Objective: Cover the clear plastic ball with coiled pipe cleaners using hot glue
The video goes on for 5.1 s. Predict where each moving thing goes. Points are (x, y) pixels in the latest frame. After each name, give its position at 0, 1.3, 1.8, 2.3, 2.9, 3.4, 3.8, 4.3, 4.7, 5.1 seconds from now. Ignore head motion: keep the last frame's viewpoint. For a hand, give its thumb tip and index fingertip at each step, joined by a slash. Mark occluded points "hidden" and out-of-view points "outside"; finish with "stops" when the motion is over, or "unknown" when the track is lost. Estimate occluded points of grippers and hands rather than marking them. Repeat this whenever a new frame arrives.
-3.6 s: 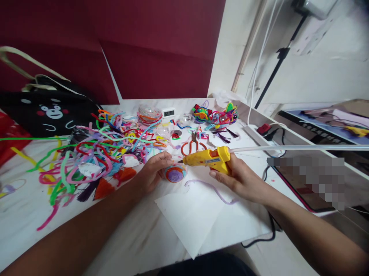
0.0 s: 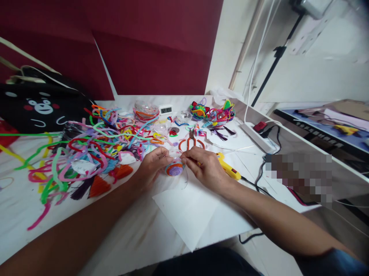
clear plastic ball with coiled pipe cleaners: (174, 166) (171, 164) (169, 162) (168, 162) (167, 162) (173, 164) (179, 167) stops
lilac pipe cleaner: (186, 176) (188, 172) (191, 172) (193, 170) (189, 170) (194, 170) (198, 163) (194, 158) stops
left hand: (178, 159)/(167, 158) (172, 157)/(162, 156) (167, 155)/(157, 157) unknown
right hand: (182, 158)/(179, 164) (182, 160)/(183, 163) (176, 162)/(185, 160) (176, 163)/(189, 153) (170, 164)/(183, 159) (180, 165)/(186, 161) (187, 165)/(190, 162) (186, 167)/(190, 163) stops

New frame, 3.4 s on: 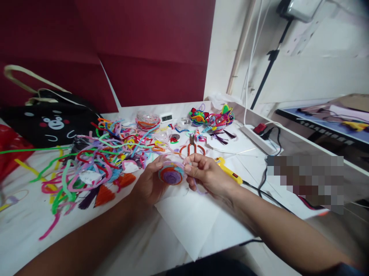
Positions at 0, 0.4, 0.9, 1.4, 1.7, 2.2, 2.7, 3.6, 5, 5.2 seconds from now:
clear plastic ball with coiled pipe cleaners: (172, 172) (178, 175) (178, 175) (177, 175) (177, 176) (178, 176) (178, 178) (176, 173) (176, 173) (178, 176)
lilac pipe cleaner: (191, 177) (195, 170) (191, 165) (191, 165) (191, 166) (191, 166) (189, 170) (187, 172) (189, 170) (188, 174)
left hand: (170, 163)/(173, 161) (174, 166)/(170, 166) (173, 167)/(171, 166) (171, 165)/(170, 166) (174, 167)/(171, 167) (174, 167)/(172, 167) (182, 170)/(177, 168) (171, 166)/(168, 166) (173, 161)/(176, 161) (176, 162)/(177, 163)
right hand: (177, 172)/(185, 167) (184, 172)/(189, 168) (184, 174)/(189, 170) (183, 176)/(189, 170) (182, 175)/(189, 171) (181, 175)/(189, 171) (178, 179)/(187, 173) (183, 175)/(187, 170) (179, 178)/(191, 173) (178, 181)/(191, 176)

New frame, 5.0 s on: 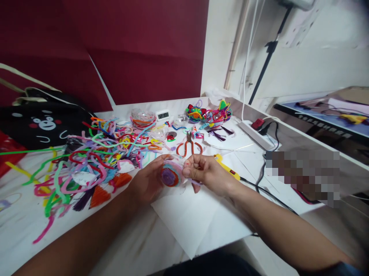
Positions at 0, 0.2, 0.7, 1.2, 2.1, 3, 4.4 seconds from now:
yellow hot glue gun: (221, 162) (221, 162) (221, 162) (221, 162) (221, 162) (210, 163) (207, 140)
clear plastic ball with coiled pipe cleaners: (171, 172) (173, 175) (172, 186) (173, 177) (177, 180) (162, 161) (153, 151)
lilac pipe cleaner: (184, 169) (183, 173) (178, 186) (178, 176) (181, 177) (165, 141) (159, 132)
white paper sheet: (187, 219) (187, 219) (187, 219) (187, 219) (187, 219) (187, 219) (186, 174)
left hand: (168, 160)/(171, 160) (170, 161)/(172, 161) (183, 185)/(175, 178) (176, 173)/(169, 167) (181, 178)/(172, 177) (165, 156)/(155, 156) (147, 144)/(150, 143)
right hand: (173, 177)/(187, 172) (172, 181)/(187, 175) (167, 194)/(181, 185) (173, 186)/(180, 169) (176, 188)/(185, 172) (218, 165)/(216, 161) (206, 153)/(217, 149)

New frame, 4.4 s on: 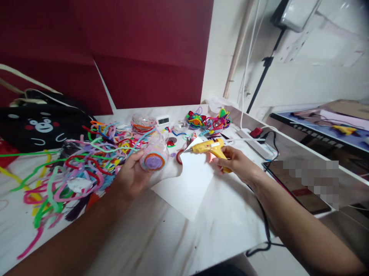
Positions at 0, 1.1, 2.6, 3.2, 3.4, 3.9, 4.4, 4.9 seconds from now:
yellow hot glue gun: (209, 148) (211, 139) (206, 165) (204, 166) (204, 167) (202, 170) (202, 174) (203, 171)
clear plastic ball with coiled pipe cleaners: (154, 158) (178, 185) (169, 170) stops
lilac pipe cleaner: (161, 139) (188, 161) (165, 152) (167, 152) (167, 153) (165, 155) stops
white paper sheet: (187, 182) (186, 192) stops
left hand: (149, 150)/(151, 149) (178, 175)/(173, 177) (170, 166)/(157, 167) (173, 166)/(161, 168) (175, 167)/(162, 168) (172, 168)/(162, 171) stops
right hand: (208, 161)/(218, 157) (214, 142)/(209, 151) (203, 179)/(200, 177) (202, 179)/(202, 182) (202, 180)/(202, 182) (201, 183)/(200, 184) (201, 185)/(197, 184) (202, 182)/(204, 188)

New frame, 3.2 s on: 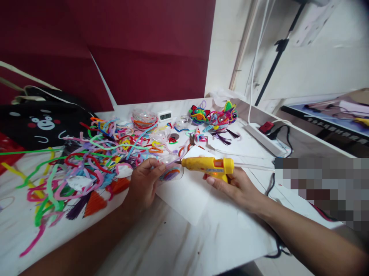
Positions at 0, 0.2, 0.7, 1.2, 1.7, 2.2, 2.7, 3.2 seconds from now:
yellow hot glue gun: (208, 165) (207, 166) (205, 169) (205, 174) (206, 171) (208, 168) (209, 167) (208, 169)
right hand: (205, 179)/(206, 182) (205, 180)/(205, 182) (205, 184)/(203, 184) (204, 186)/(200, 184) (205, 183)/(208, 189) (206, 182)/(213, 188) (206, 182)/(216, 189) (206, 184)/(208, 188)

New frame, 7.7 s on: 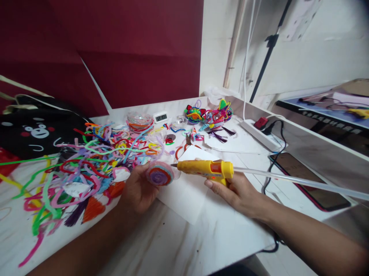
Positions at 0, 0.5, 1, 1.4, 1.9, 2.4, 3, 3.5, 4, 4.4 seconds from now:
yellow hot glue gun: (206, 168) (205, 168) (205, 168) (205, 168) (205, 170) (205, 171) (205, 162) (200, 169) (187, 176) (187, 176)
clear plastic ball with coiled pipe cleaners: (161, 172) (162, 173) (165, 176) (162, 174) (156, 170) (156, 170) (150, 163) (159, 172) (164, 173) (167, 173)
lilac pipe cleaner: (161, 147) (162, 148) (166, 151) (163, 149) (157, 145) (156, 144) (145, 138) (154, 147) (159, 155) (175, 170)
left hand: (152, 163)/(156, 164) (155, 164)/(158, 164) (157, 166)/(163, 165) (155, 164)/(159, 164) (149, 162)/(149, 159) (149, 163)/(151, 160) (141, 158)/(142, 150) (155, 164)/(141, 169) (165, 173)/(152, 179) (167, 172)/(154, 177)
right hand: (204, 183)/(203, 182) (203, 183)/(201, 181) (203, 183)/(202, 182) (203, 183)/(201, 181) (203, 184)/(203, 184) (204, 183)/(203, 184) (199, 180)/(206, 179) (205, 173)/(213, 177) (182, 166)/(174, 169) (184, 168)/(183, 173)

